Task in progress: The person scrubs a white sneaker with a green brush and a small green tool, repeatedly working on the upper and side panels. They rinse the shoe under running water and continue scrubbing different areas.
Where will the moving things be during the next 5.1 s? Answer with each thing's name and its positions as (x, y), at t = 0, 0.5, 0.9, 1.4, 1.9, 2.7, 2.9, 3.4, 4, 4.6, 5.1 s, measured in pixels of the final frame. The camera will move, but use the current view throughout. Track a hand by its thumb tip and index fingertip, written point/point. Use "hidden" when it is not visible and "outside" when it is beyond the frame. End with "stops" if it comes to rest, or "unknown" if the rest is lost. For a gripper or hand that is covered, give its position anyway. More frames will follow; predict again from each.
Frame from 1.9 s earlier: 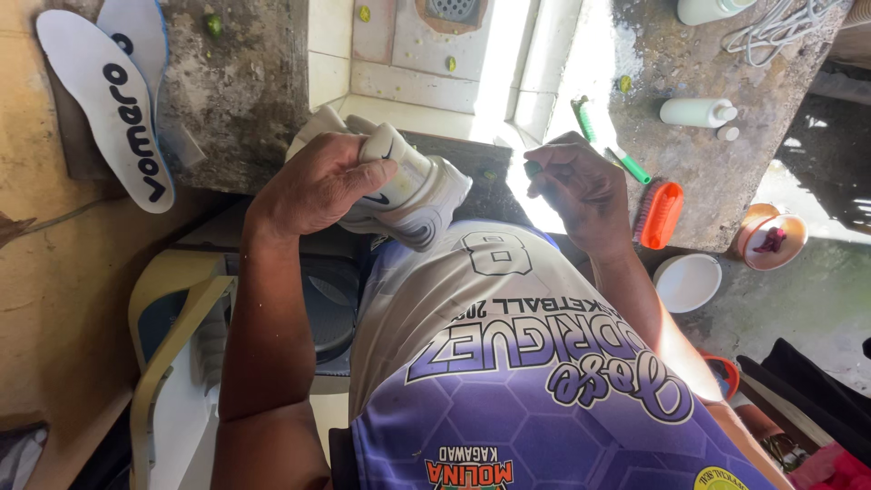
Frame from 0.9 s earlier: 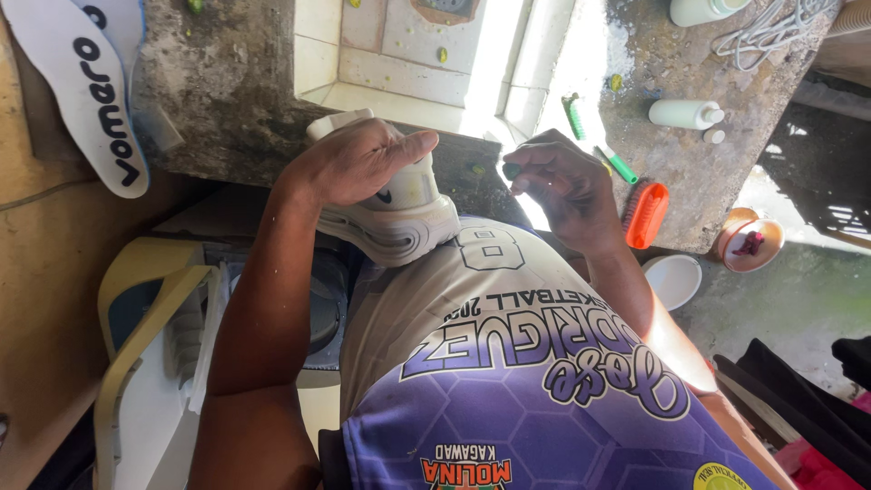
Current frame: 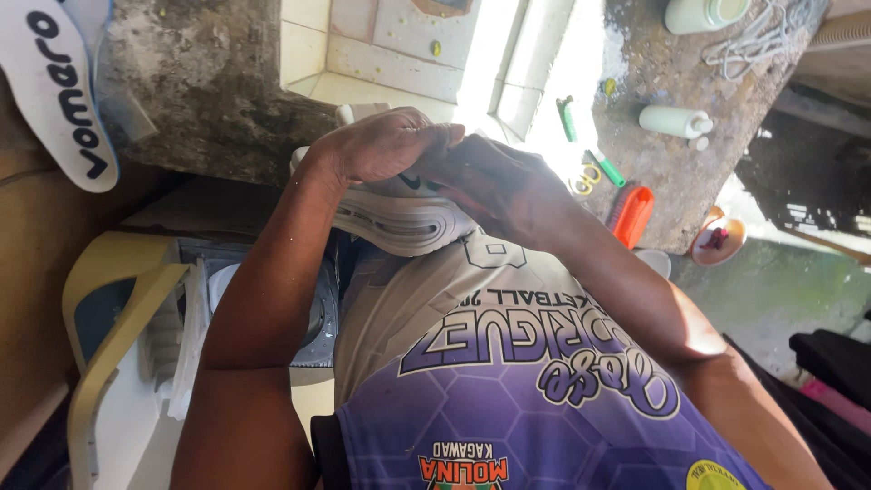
small green citrus piece: (426, 181) (462, 179) (461, 177) (460, 175) (454, 180) (452, 179) (451, 179) (450, 178) (452, 175) hidden hidden

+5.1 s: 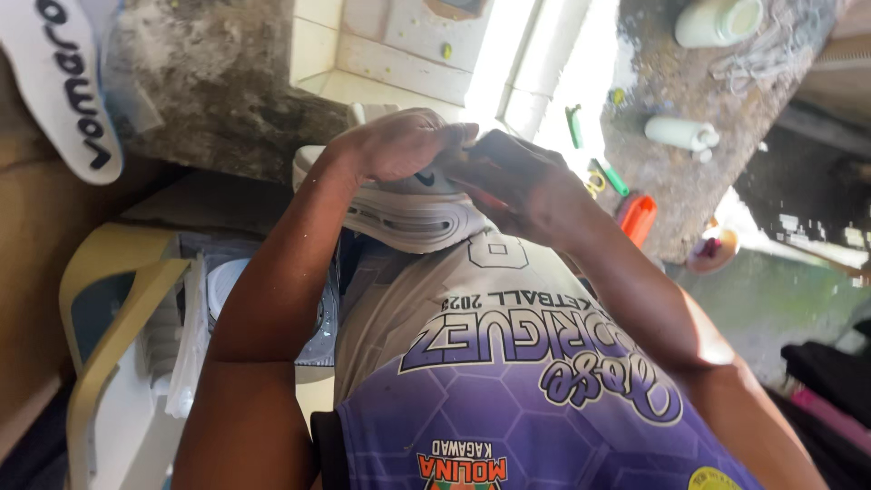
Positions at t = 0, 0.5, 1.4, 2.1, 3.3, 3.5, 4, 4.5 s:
small green citrus piece: hidden hidden (474, 165) hidden (461, 175) (464, 173) (470, 168) (492, 164)
right hand: (470, 190)/(447, 167) (467, 191)/(446, 166) (479, 182)/(473, 154) (462, 185)/(444, 166) (467, 189)/(450, 167) (464, 189)/(444, 169) (473, 176)/(461, 150) (466, 189)/(445, 163)

